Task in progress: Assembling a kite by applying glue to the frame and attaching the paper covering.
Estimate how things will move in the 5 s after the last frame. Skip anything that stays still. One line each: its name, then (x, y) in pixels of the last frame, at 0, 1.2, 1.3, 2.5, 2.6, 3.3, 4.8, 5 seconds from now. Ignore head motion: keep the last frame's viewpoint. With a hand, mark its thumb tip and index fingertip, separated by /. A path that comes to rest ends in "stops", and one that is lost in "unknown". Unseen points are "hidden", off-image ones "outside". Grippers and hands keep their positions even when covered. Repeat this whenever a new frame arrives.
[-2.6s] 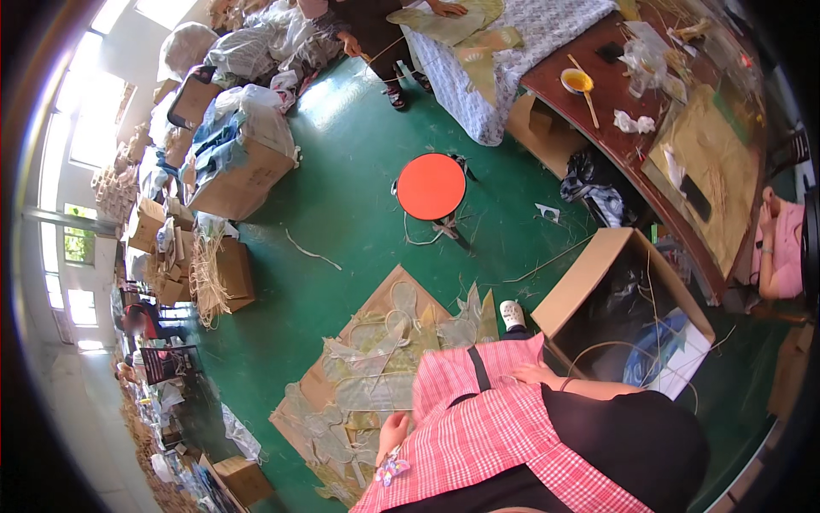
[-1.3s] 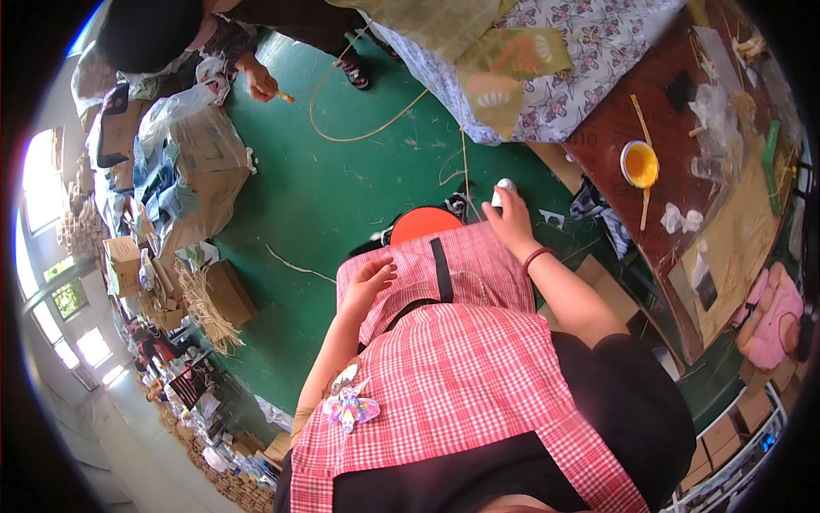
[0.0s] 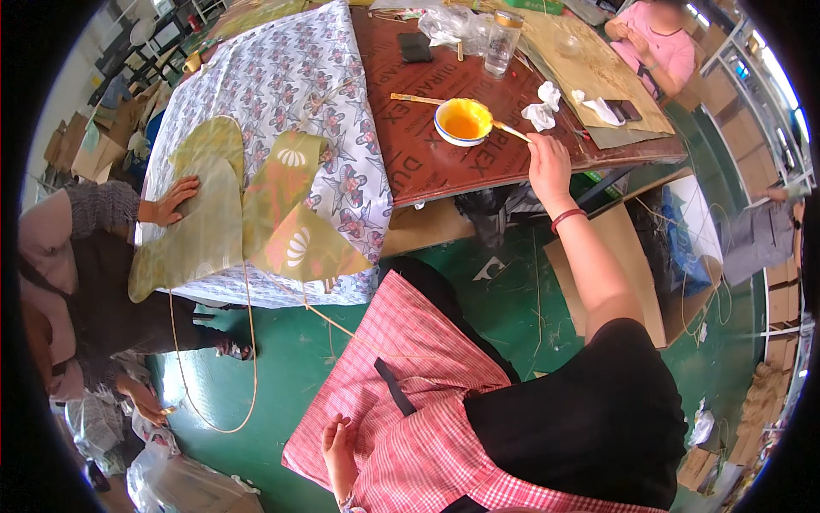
wooden-handled glue brush: (509, 130) (473, 101) (474, 98) (505, 130) (516, 126) (261, 256) (261, 288) (272, 335)
left hand: (339, 426)/(338, 416) (340, 419)/(341, 410) (340, 419)/(342, 410) (341, 422)/(343, 413) (343, 420)/(344, 413) (303, 444)/(299, 435) (282, 448)/(277, 437) (279, 447)/(274, 435)
right hand: (533, 142)/(533, 137) (486, 103)/(482, 100) (485, 98)/(481, 95) (524, 126)/(523, 130) (540, 129)/(537, 129) (279, 247)/(274, 241) (283, 288)/(274, 283) (292, 322)/(278, 317)

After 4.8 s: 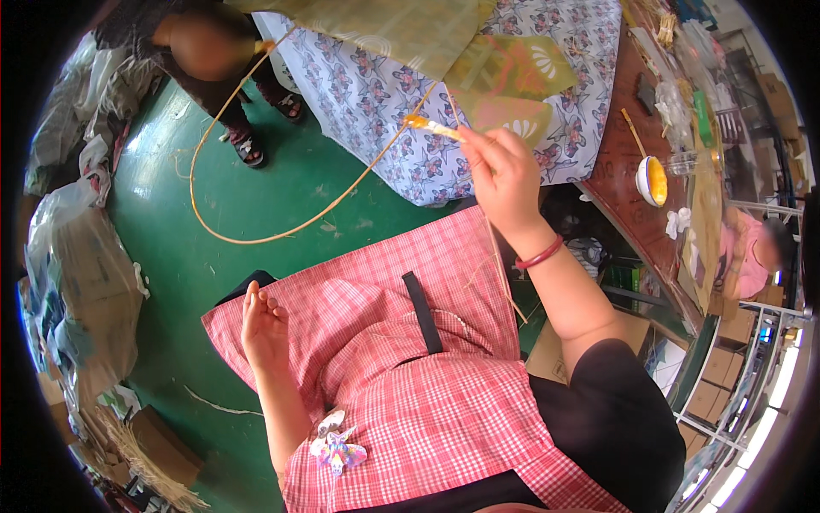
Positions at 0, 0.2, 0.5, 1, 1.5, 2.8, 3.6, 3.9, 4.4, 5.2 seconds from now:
wooden-handled glue brush: (442, 130) (398, 181) (403, 170) (377, 203) (344, 218) (209, 208) (290, 239) (278, 208) (241, 199) (199, 189)
left hand: (253, 300)/(254, 282) (250, 296)/(253, 277) (246, 306)/(248, 288) (244, 310)/(246, 291) (238, 306)/(240, 287) (253, 319)/(252, 301) (254, 318)/(254, 300) (255, 315)/(255, 299) stops
right hand: (465, 153)/(461, 139) (436, 189)/(428, 171) (432, 184)/(427, 169) (404, 215)/(397, 201) (374, 232)/(369, 216) (233, 215)/(227, 200) (328, 244)/(309, 234) (303, 205)/(295, 199) (174, 194)/(176, 175) (205, 167)/(216, 163)

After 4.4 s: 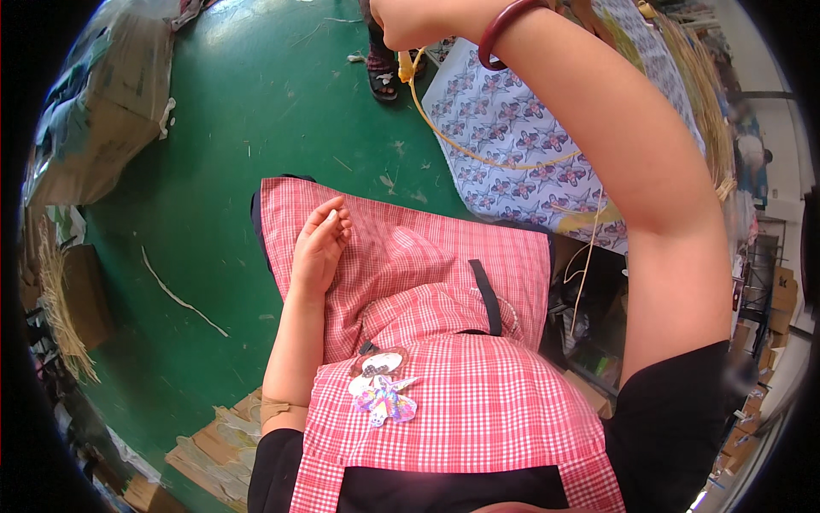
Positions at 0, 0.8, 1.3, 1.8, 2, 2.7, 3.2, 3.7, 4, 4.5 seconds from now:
wooden-handled glue brush: (482, 101) (425, 57) (444, 127) (477, 172) (454, 154) (487, 174) (570, 175) (573, 158) (588, 145) (493, 174)
right hand: (399, 37)/(408, 25) (464, 48)/(460, 54) (480, 144)/(478, 132) (509, 195)/(509, 180) (491, 180)/(490, 163) (524, 199)/(522, 183) (599, 199)/(599, 189) (601, 180)/(600, 174) (617, 167)/(615, 163) (555, 202)/(548, 195)

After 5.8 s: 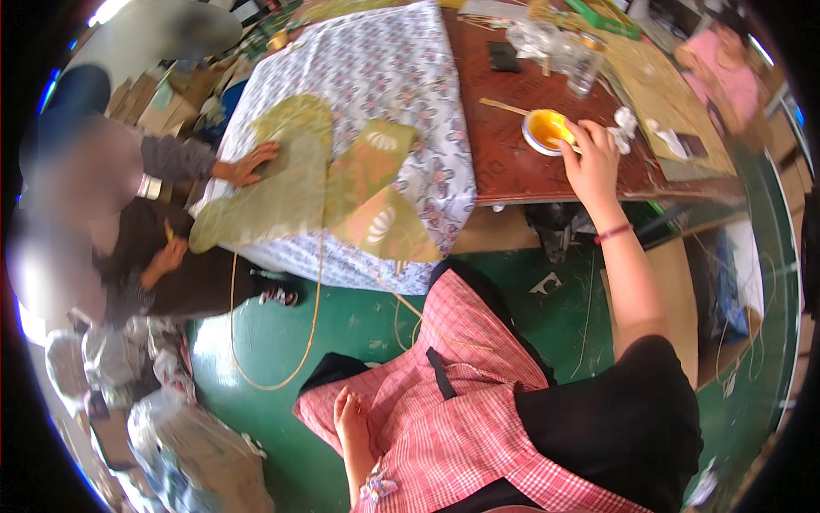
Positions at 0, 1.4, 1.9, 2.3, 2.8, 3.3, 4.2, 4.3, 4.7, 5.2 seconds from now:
olive-green patterned kite covering: (320, 186) (323, 181) (323, 175) (322, 175) (323, 178) (316, 173) (300, 185) (300, 187) (290, 197) (271, 245)
left hand: (350, 397)/(345, 388) (312, 396)/(307, 394) (313, 401)/(307, 398) (314, 400)/(310, 398) (314, 401)/(309, 399) (311, 405)/(306, 403) (200, 168)/(196, 154) (200, 172)/(197, 159) (176, 231)/(175, 223) (208, 345)/(202, 338)
right hand: (564, 141)/(569, 125) (329, 139)/(330, 140) (328, 140)/(329, 141) (329, 138)/(331, 139) (328, 135)/(328, 136) (322, 131)/(329, 134) (333, 143)/(327, 140) (331, 143)/(326, 140) (326, 146)/(331, 138) (319, 169)/(320, 147)

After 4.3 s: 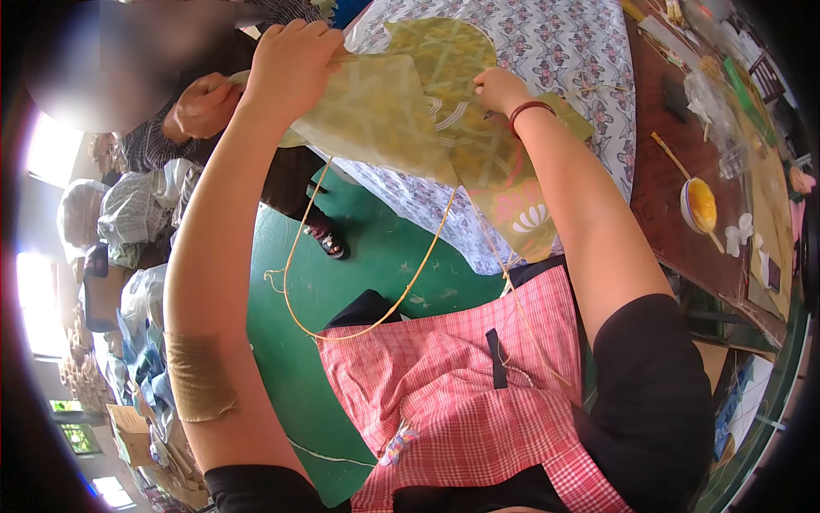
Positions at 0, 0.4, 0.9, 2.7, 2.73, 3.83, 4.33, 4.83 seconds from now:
olive-green patterned kite covering: (442, 126) (433, 134) (390, 182) (379, 217) (379, 217) (372, 237) (374, 236) (379, 228)
left hand: (333, 59)/(335, 41) (284, 127)/(286, 115) (278, 291)/(274, 282) (334, 332)/(336, 325) (336, 334)/(339, 327) (350, 337)/(351, 331) (353, 337)/(356, 329) (359, 335)/(361, 328)
right hand: (482, 91)/(475, 84) (476, 91)/(482, 85) (463, 113)/(470, 90) (456, 116)/(481, 93) (456, 116)/(482, 93) unknown

